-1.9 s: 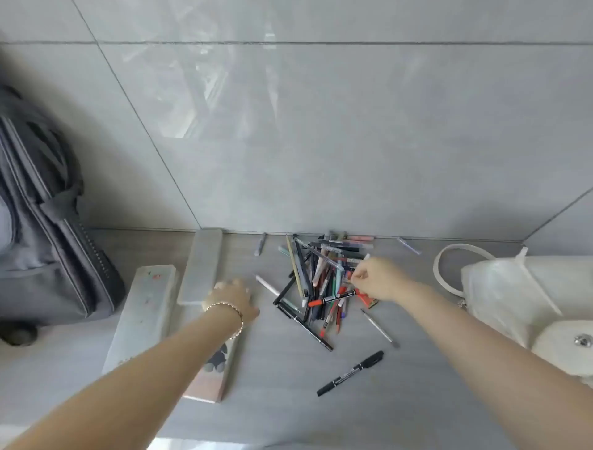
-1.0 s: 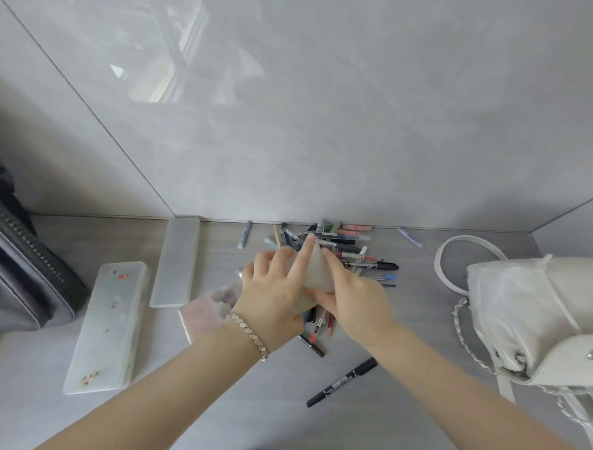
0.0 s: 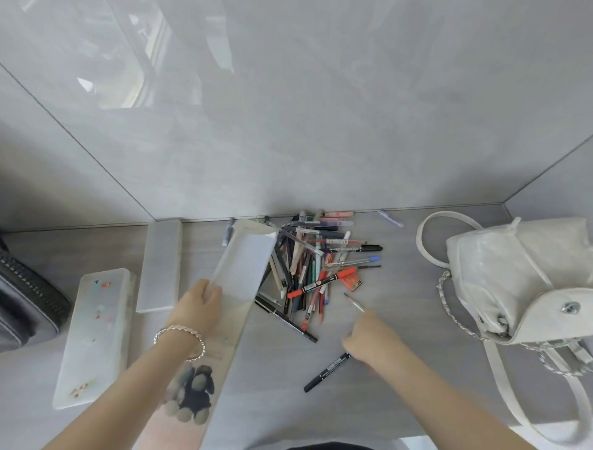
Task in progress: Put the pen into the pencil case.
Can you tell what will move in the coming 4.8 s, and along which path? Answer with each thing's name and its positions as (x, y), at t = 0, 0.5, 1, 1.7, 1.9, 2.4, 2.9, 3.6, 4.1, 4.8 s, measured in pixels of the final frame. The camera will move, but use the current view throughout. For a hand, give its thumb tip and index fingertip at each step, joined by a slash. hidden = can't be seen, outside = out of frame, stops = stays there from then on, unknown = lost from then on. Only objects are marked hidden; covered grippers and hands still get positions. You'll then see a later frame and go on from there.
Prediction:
pencil case with pebble print: (215, 343) (203, 348) (200, 357) (237, 341) (225, 329) (228, 330) (240, 334) (273, 333) (259, 322) (246, 307)
black twin-tip marker: (334, 367) (276, 263) (286, 294) (271, 281) (242, 270) (242, 272) (256, 276) (289, 279) (277, 264) (259, 255)
black twin-tip marker: (287, 321) (267, 307) (274, 323) (285, 282) (253, 269) (251, 273) (264, 279) (298, 283) (289, 270) (266, 258)
red twin-tip marker: (322, 282) (322, 282) (322, 282) (318, 283) (317, 283) (379, 275) (373, 272) (315, 286) (306, 270) (286, 258)
blue-capped pen: (357, 261) (357, 261) (357, 261) (357, 261) (357, 261) (357, 261) (362, 267) (307, 282) (294, 271) (273, 261)
left hand: (215, 286)/(217, 298) (199, 293)/(200, 310) (202, 294)/(206, 302) (240, 270)/(246, 287) (221, 265)/(226, 284) (226, 269)/(232, 287) (240, 273)/(247, 287) (274, 271)/(282, 284) (259, 259)/(266, 271) (242, 253)/(249, 266)
right hand: (353, 334)/(365, 319) (281, 297)/(272, 280) (272, 260)/(263, 250) (295, 270)/(289, 264) (331, 272)/(336, 290) (371, 260)/(374, 260) (365, 255)/(366, 258) (295, 267)/(292, 251) (303, 254)/(297, 240) (353, 234)/(360, 235)

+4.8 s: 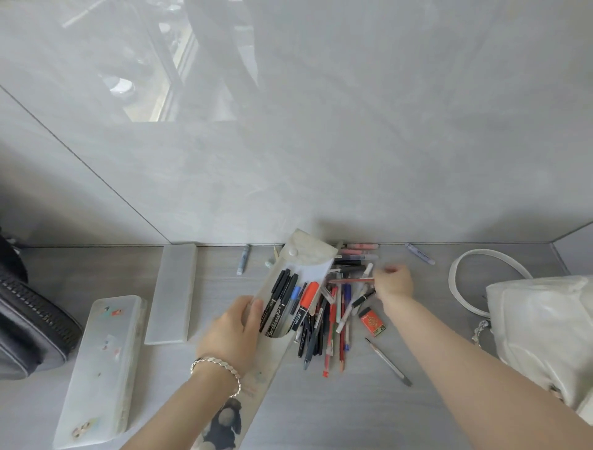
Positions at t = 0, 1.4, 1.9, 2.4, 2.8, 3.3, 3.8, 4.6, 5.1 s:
pencil case with pebble print: (258, 357) (256, 380) (247, 355) (269, 382) (276, 401) (264, 391) (254, 379) (239, 384) (260, 390)
black twin-tip marker: (274, 299) (272, 307) (256, 294) hidden hidden hidden hidden hidden hidden
black twin-tip marker: (283, 303) (285, 315) (269, 301) hidden hidden hidden hidden hidden hidden
red twin-tip marker: (304, 306) (308, 321) (289, 305) (325, 335) (331, 353) (313, 338) (302, 327) (284, 326) (307, 335)
blue-capped pen: (290, 308) (295, 325) (279, 305) hidden hidden hidden hidden hidden hidden
black-capped marker: (369, 293) (289, 315) (273, 301) hidden hidden hidden hidden hidden hidden
bunch of gray pens: (350, 263) (350, 263) (336, 265) (345, 284) (329, 320) (292, 329) (279, 317) (261, 318) (283, 325)
white pen: (353, 299) (353, 299) (353, 299) (353, 299) (353, 299) (353, 299) (365, 291) (342, 290) (366, 327)
peach pen: hidden hidden hidden hidden hidden hidden (325, 302) (332, 297) (343, 294)
left hand: (256, 294)/(263, 308) (259, 305)/(265, 320) (240, 293)/(247, 308) (273, 310)/(280, 329) (278, 323)/(285, 342) (258, 321)/(261, 341) (248, 313)/(254, 337) (230, 316)/(238, 330) (252, 318)/(258, 335)
right hand: (377, 269)/(384, 270) (356, 257)/(358, 243) (342, 252)/(349, 253) (331, 273)/(353, 236) (353, 283)/(356, 260) (335, 294)/(330, 281) (364, 275)/(370, 275) (327, 264)/(338, 276) (352, 251)/(347, 275)

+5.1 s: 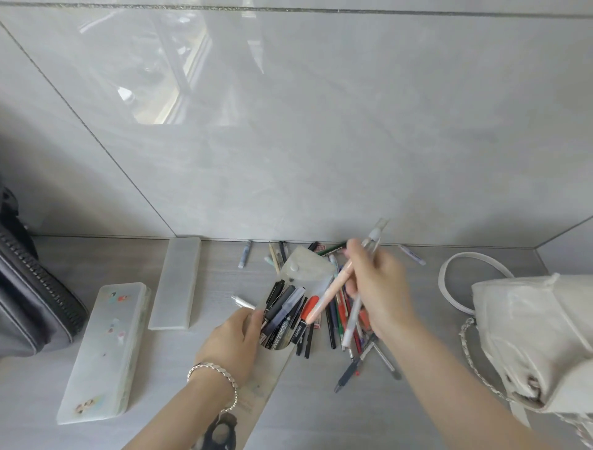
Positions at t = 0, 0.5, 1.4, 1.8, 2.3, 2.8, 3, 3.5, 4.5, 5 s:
pencil case with pebble print: (259, 369) (270, 373) (270, 382) (264, 385) (284, 397) (270, 410) (268, 415) (271, 405) (263, 401) (266, 408)
bunch of gray pens: (283, 311) (295, 312) (292, 324) (285, 328) hidden hidden hidden hidden hidden hidden
white pen: (359, 302) (368, 326) (308, 325) (299, 332) (315, 349) (318, 370) (322, 370) (330, 364) hidden hidden
peach pen: (339, 281) (308, 321) (309, 332) (300, 339) (319, 351) (312, 372) (311, 381) (318, 370) (316, 364) (317, 364)
dark gray gel pen: (355, 365) (355, 365) (355, 365) (404, 367) (342, 352) (327, 358) (327, 368) (333, 353) (329, 359) (319, 364)
left hand: (254, 303)/(259, 320) (268, 303)/(268, 321) (272, 311)/(276, 334) (265, 318)/(269, 335) (284, 320)/(289, 347) (282, 336)/(281, 351) (284, 340)/(279, 355) (284, 332)/(284, 349) (288, 326)/(280, 337) (284, 328)/(279, 342)
right hand: (348, 241)/(343, 263) (356, 269)/(371, 251) (389, 320)/(412, 305) (404, 305)/(400, 298) (317, 294)/(328, 273) (327, 340)/(337, 270) (340, 345)/(322, 303) (387, 278)/(396, 262) (351, 338)/(353, 330) (334, 315)/(331, 306)

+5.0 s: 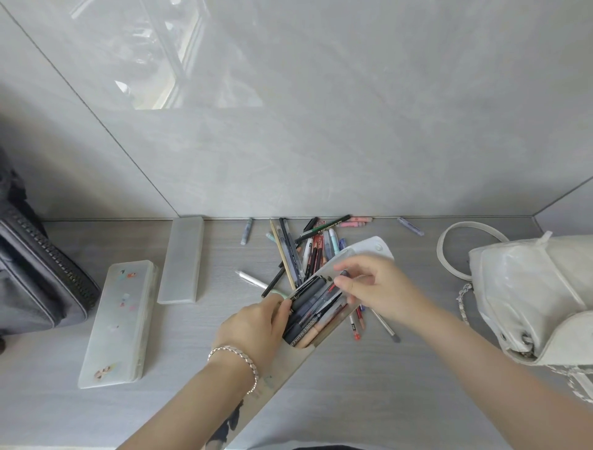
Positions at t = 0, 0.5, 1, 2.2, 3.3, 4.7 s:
pencil case with pebble print: (271, 364) (274, 367) (277, 368) (309, 303) (304, 307) (299, 299)
white pen: hidden hidden (324, 303) (362, 275) (363, 287) (355, 277)
peach pen: (319, 327) (318, 329) (322, 329) (362, 293) hidden hidden
left hand: (286, 292)/(281, 307) (287, 292)/(283, 310) (291, 294)/(288, 309) (280, 346)/(259, 289) (267, 330)/(265, 276) (263, 322)/(262, 266)
right hand: (333, 279)/(330, 269) (321, 286)/(316, 274) (320, 285)/(314, 267) (370, 243)/(370, 246) (316, 316)/(299, 301) (359, 274)/(357, 263)

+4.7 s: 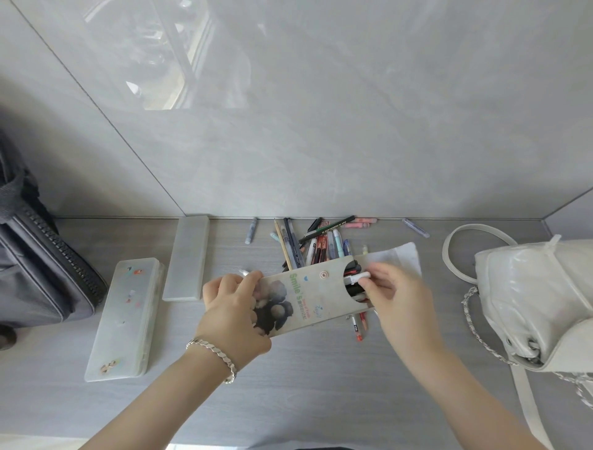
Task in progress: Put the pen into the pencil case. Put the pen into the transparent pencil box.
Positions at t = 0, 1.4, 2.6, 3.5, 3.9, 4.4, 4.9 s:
pencil case with pebble print: (301, 299) (296, 322) (303, 316) (307, 317) (296, 321) (217, 304) (204, 304)
left hand: (264, 321)/(264, 265) (266, 335)/(278, 283) (260, 306)/(286, 274) (266, 304)/(289, 279) (292, 362)/(265, 310) (238, 316)/(197, 317) (148, 305)/(112, 316)
right hand: (361, 274)/(359, 264) (340, 334)/(330, 327) (355, 321)/(353, 309) (339, 332)/(338, 287) (310, 291)/(311, 264) (303, 292)/(299, 278) (305, 307)/(296, 300)

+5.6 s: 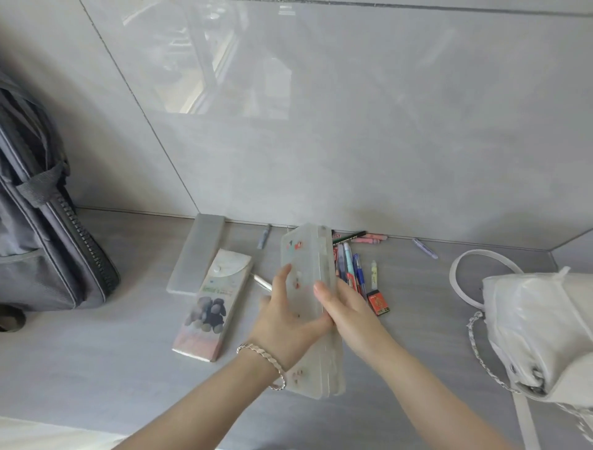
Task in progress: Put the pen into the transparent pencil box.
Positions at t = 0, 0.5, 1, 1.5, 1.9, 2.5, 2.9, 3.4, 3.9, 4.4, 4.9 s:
transparent pencil box with stickers: (310, 311) (348, 313) (337, 297) (317, 280) (316, 288) (331, 323) (343, 336) (344, 337) (324, 299) (321, 302) (327, 335)
purple crayon: (425, 249) (425, 249) (425, 249) (421, 241) (400, 243) (344, 249) (344, 271) (324, 258) (310, 248) (303, 250) hidden
yellow crayon: (374, 275) (374, 275) (374, 275) (374, 275) (374, 275) (322, 256) (331, 274) (336, 286) (316, 255) (309, 257) hidden
pair of pink crayons: (370, 238) (370, 238) (370, 238) (370, 238) (370, 238) (370, 238) (370, 238) (370, 238) (365, 239) (377, 242) (329, 265)
left hand: (341, 315)/(300, 260) (341, 336)/(324, 272) (292, 284)/(310, 287) (284, 237)/(284, 260) (279, 246)/(282, 272) (295, 262)/(305, 291) (314, 269)/(321, 297) (316, 269)/(323, 301) (295, 249)/(299, 280) (287, 250)/(294, 282) (307, 267)/(318, 287)
right hand: (310, 282)/(300, 270) (380, 288)/(367, 264) (388, 284)/(364, 274) (413, 251)/(417, 237) (386, 263)/(384, 251) (319, 246)/(315, 230) (349, 240)/(330, 231) (325, 258)/(319, 245) (374, 241)/(368, 231) (370, 244)/(371, 237) (311, 267)/(313, 240)

